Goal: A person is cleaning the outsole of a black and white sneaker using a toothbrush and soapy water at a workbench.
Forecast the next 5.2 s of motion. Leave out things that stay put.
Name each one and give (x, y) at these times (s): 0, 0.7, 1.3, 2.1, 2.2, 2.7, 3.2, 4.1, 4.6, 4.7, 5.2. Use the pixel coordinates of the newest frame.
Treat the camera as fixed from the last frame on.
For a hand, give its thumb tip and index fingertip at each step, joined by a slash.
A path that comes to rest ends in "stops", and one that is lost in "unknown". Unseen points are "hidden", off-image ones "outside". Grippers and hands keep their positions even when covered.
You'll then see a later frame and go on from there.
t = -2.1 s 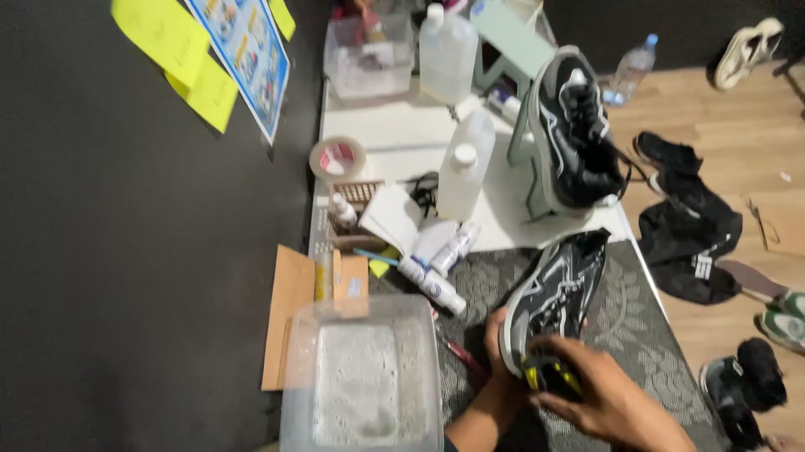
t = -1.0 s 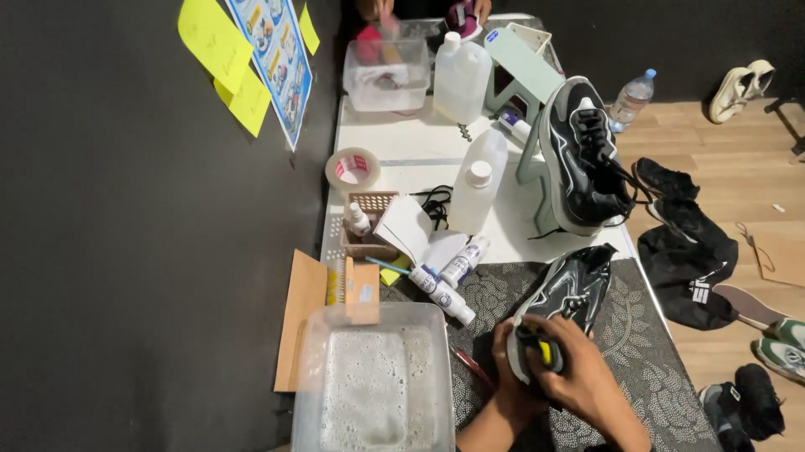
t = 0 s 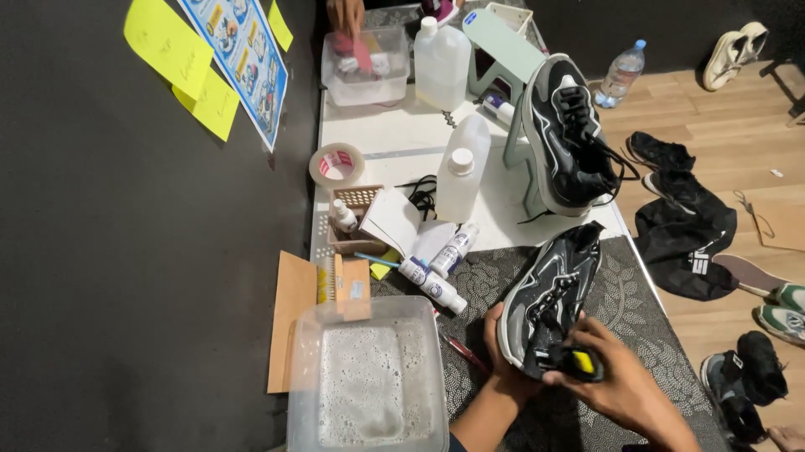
black and yellow cloth: (579, 363) (574, 360) (569, 358) (625, 305) (596, 303) (540, 343) (541, 350) (563, 398) (537, 332) (533, 337) (540, 377)
left hand: (499, 300)/(550, 285) (496, 303)/(538, 286) (498, 301)/(541, 286) (499, 305)/(538, 293) (498, 307)/(536, 295) (500, 304)/(533, 297) (497, 303)/(540, 293) (499, 305)/(561, 295) (502, 306)/(540, 301) (500, 308)/(536, 304) (503, 313)/(529, 310)
right hand: (547, 383)/(563, 342) (541, 372)/(539, 348) (538, 367)/(536, 321) (601, 294)/(602, 255) (565, 298)/(571, 259) (519, 335)/(524, 336) (518, 340)/(535, 349) (527, 404)/(540, 413) (516, 324)/(526, 328) (516, 332)/(526, 336) (505, 374)/(520, 383)

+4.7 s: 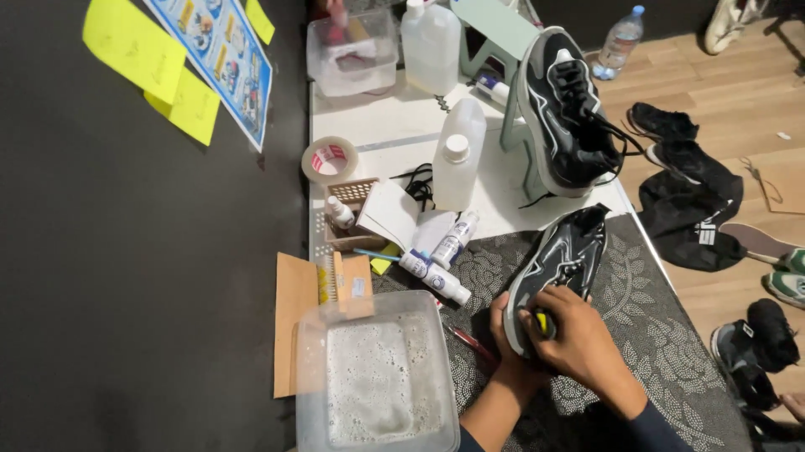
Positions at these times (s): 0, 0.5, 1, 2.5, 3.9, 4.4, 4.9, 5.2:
black and yellow cloth: (541, 323) (549, 364) (546, 320) (554, 349) (553, 331) (566, 323) (566, 313) (579, 313)
right hand: (523, 318)/(533, 322) (513, 362)/(529, 370) (523, 312)/(536, 318) (545, 364)/(535, 338) (530, 383)/(528, 334) (565, 338)/(555, 302) (561, 318)/(545, 300) (569, 310)/(559, 296)

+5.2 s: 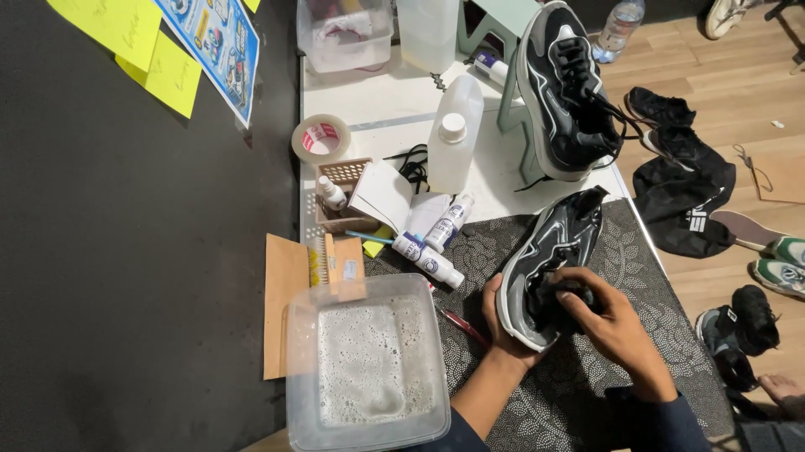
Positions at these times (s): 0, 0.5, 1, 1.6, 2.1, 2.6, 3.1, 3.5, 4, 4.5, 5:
black and white sneaker without laces: (550, 267) (558, 273) (565, 277) (567, 272) (560, 286) stops
black and yellow cloth: (571, 299) (624, 265) (630, 239) (564, 305) (592, 252) stops
left hand: (500, 273)/(542, 261) (511, 278)/(552, 265) (517, 282)/(564, 263) (525, 283)/(568, 276) (524, 286)/(561, 271) (524, 286)/(565, 272) (525, 281)/(549, 276) (522, 278)/(560, 269) stops
right hand: (561, 296)/(551, 282) (610, 260)/(609, 248) (605, 230)/(616, 231) (554, 314)/(541, 300) (572, 252)/(569, 245) (572, 253)/(569, 243) (570, 255)/(569, 238) (571, 255)/(569, 238) (568, 255)/(568, 240) (570, 254)/(566, 238) (574, 255)/(576, 225)

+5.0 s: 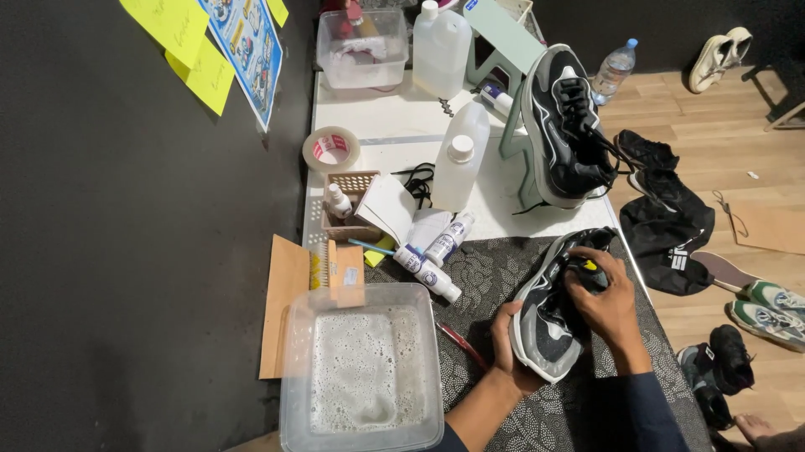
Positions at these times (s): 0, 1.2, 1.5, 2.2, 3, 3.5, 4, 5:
black and white sneaker without laces: (555, 305) (556, 306) (556, 305) (565, 287) (569, 291) (541, 292) stops
black and yellow cloth: (589, 274) (591, 274) (591, 273) (529, 365) (614, 293) stops
red and white toothbrush: (459, 342) (459, 342) (459, 342) (459, 342) (459, 342) (459, 342) (459, 342) (469, 361)
left hand: (522, 299)/(559, 286) (521, 299)/(561, 287) (521, 299)/(559, 286) (510, 299)/(539, 303) (535, 301)/(550, 293) (564, 334)/(531, 300) (482, 374)/(486, 331) (516, 388)/(496, 367)
right hand: (569, 276)/(571, 248) (571, 278)/(567, 258) (572, 277)/(567, 262) (522, 376)/(503, 348) (610, 289)/(608, 264) (569, 336)/(595, 287) (574, 325)/(582, 297) (556, 366)/(563, 386)

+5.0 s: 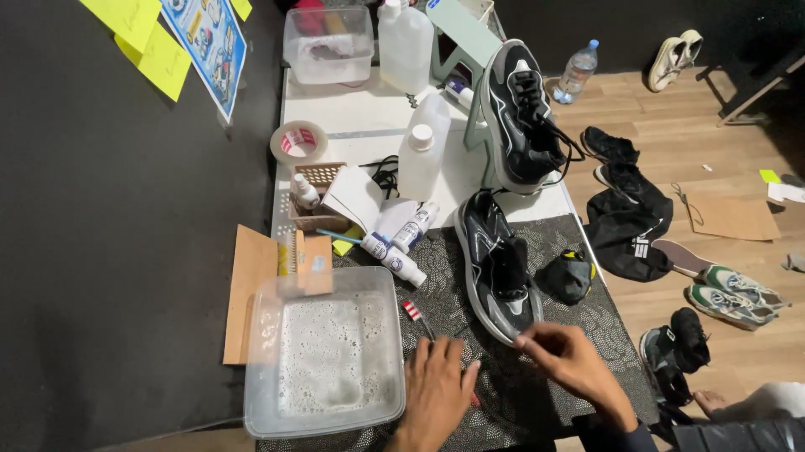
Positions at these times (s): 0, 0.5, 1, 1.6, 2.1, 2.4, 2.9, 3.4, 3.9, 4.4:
black and white sneaker without laces: (497, 267) (498, 270) (501, 269) (498, 269) (497, 273) (485, 281) (481, 285) (469, 284) stops
red and white toothbrush: (433, 339) (446, 339) (357, 353) (333, 343) (349, 350) (334, 347) (301, 352) (395, 387) (420, 360) (465, 313)
left hand: (479, 363)/(462, 346) (451, 377)/(445, 337) (329, 382)/(350, 350) (318, 363)/(328, 340) (335, 367)/(341, 338) (317, 372)/(329, 341) (294, 386)/(286, 352) (414, 403)/(415, 379) (463, 397)/(429, 347) (495, 394)/(452, 345)
right hand: (514, 339)/(521, 358) (525, 315)/(534, 295) (528, 311)/(536, 288) (528, 310)/(537, 287) (520, 322)/(529, 284) (503, 337)/(514, 289) (497, 351)/(505, 297) (486, 375)/(472, 373) (449, 394)/(434, 329) (482, 328)/(462, 302)

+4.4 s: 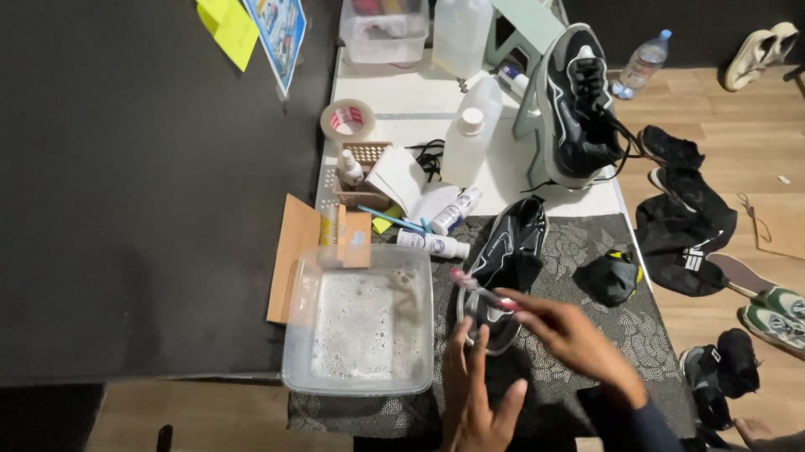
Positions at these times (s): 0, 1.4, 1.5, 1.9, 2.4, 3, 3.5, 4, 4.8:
red and white toothbrush: (501, 300) (575, 253) (575, 251) (544, 285) (552, 280) (527, 271) (538, 291) (542, 268) (539, 262)
left hand: (523, 383)/(484, 330) (514, 341)/(471, 282) (512, 340)/(476, 284) (512, 337)/(497, 298) (512, 337)/(500, 302) (518, 341)/(507, 323) (500, 299)/(507, 283) (489, 286)/(488, 274) (202, 173)/(205, 175)
right hand: (515, 318)/(497, 291) (571, 265)/(569, 244) (571, 262)/(569, 242) (550, 300)/(538, 277) (555, 297)/(544, 275) (502, 287)/(506, 283) (524, 307)/(515, 284) (520, 277)/(535, 279) (518, 269)/(535, 268)

